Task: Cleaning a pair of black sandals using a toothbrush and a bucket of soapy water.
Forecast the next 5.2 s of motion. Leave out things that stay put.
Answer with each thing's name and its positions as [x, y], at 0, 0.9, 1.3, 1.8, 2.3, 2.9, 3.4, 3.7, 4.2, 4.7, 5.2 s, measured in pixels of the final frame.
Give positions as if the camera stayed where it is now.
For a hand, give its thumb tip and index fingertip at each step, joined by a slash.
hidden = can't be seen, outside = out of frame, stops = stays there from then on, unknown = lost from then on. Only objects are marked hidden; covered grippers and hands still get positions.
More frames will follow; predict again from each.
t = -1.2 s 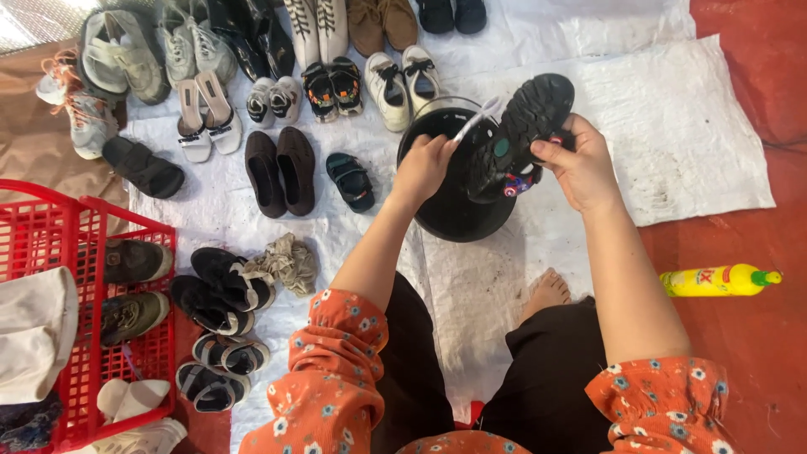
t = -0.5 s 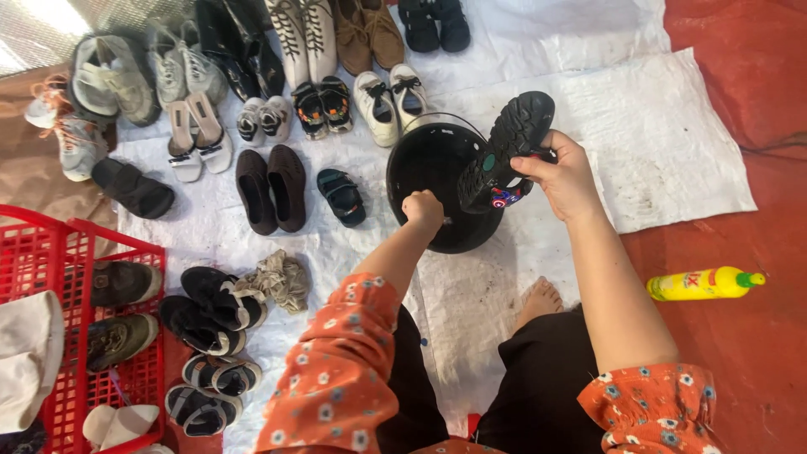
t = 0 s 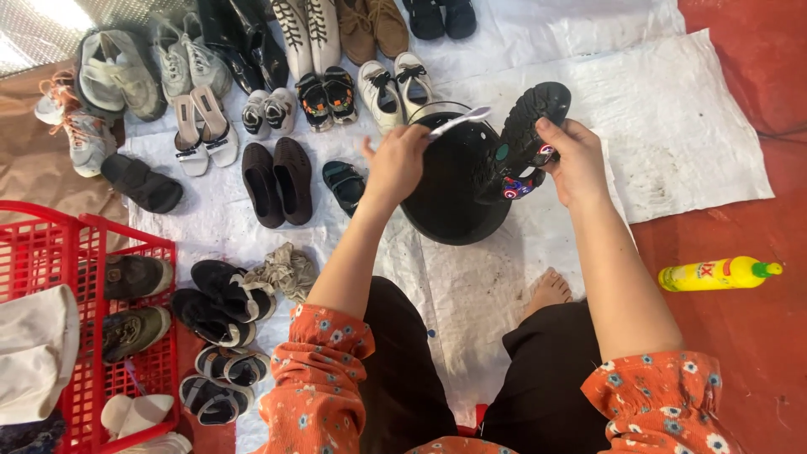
black child's sandal with superhero straps: [525, 139] [511, 138] [516, 133] [525, 124] [509, 112] [522, 103] [527, 101] [526, 95] [549, 88] stops
white and purple toothbrush: [455, 122] [452, 125] [462, 130] [446, 94] [453, 103] [480, 108] [440, 159] [451, 204] [447, 208] [452, 154] [477, 144]
left hand: [423, 140]/[428, 135] [427, 139]/[435, 134] [435, 143]/[443, 137] [463, 151]/[457, 124] [475, 157]/[466, 133] [509, 167]/[480, 132] [428, 173]/[423, 172] [432, 198]/[429, 203] [433, 207]/[429, 210] [421, 167]/[430, 160] [457, 169]/[464, 156]
right hand: [537, 117]/[540, 130] [550, 111]/[543, 118] [554, 112]/[549, 118] [571, 97]/[558, 111] [546, 105]/[586, 86] [495, 133]/[520, 127] [516, 136]/[542, 131] [515, 133]/[542, 128] [532, 123]/[561, 125] [531, 128]/[560, 126] [530, 121]/[555, 124]

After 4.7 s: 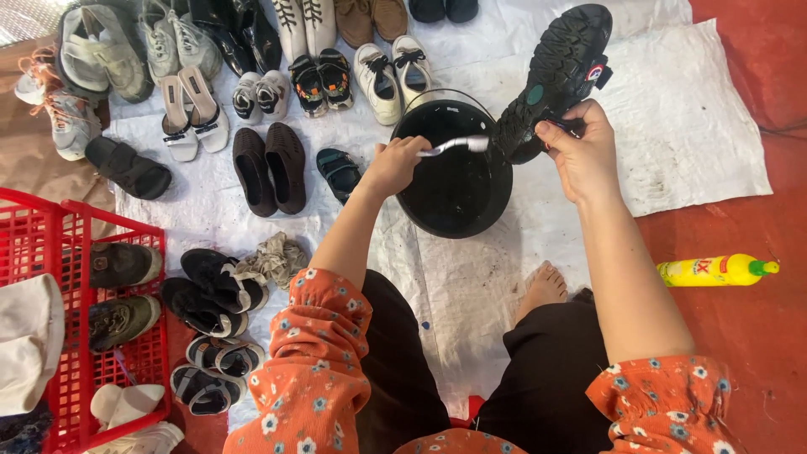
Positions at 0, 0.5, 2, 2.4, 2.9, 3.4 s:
black child's sandal with superhero straps: [552, 83] [553, 83] [543, 87] [526, 99] [510, 123] [484, 131]
white and purple toothbrush: [450, 145] [476, 136] [461, 121] [418, 156] [401, 195] [393, 170]
left hand: [417, 158]/[427, 151] [455, 161]/[462, 148] [439, 160]/[447, 140] [386, 188]/[405, 156] [380, 208]/[395, 192] [359, 206]/[378, 176]
right hand: [532, 121]/[562, 120] [532, 114]/[557, 118] [535, 100]/[549, 108] [515, 122]/[537, 102] [496, 157]/[519, 123] [480, 170]/[494, 134]

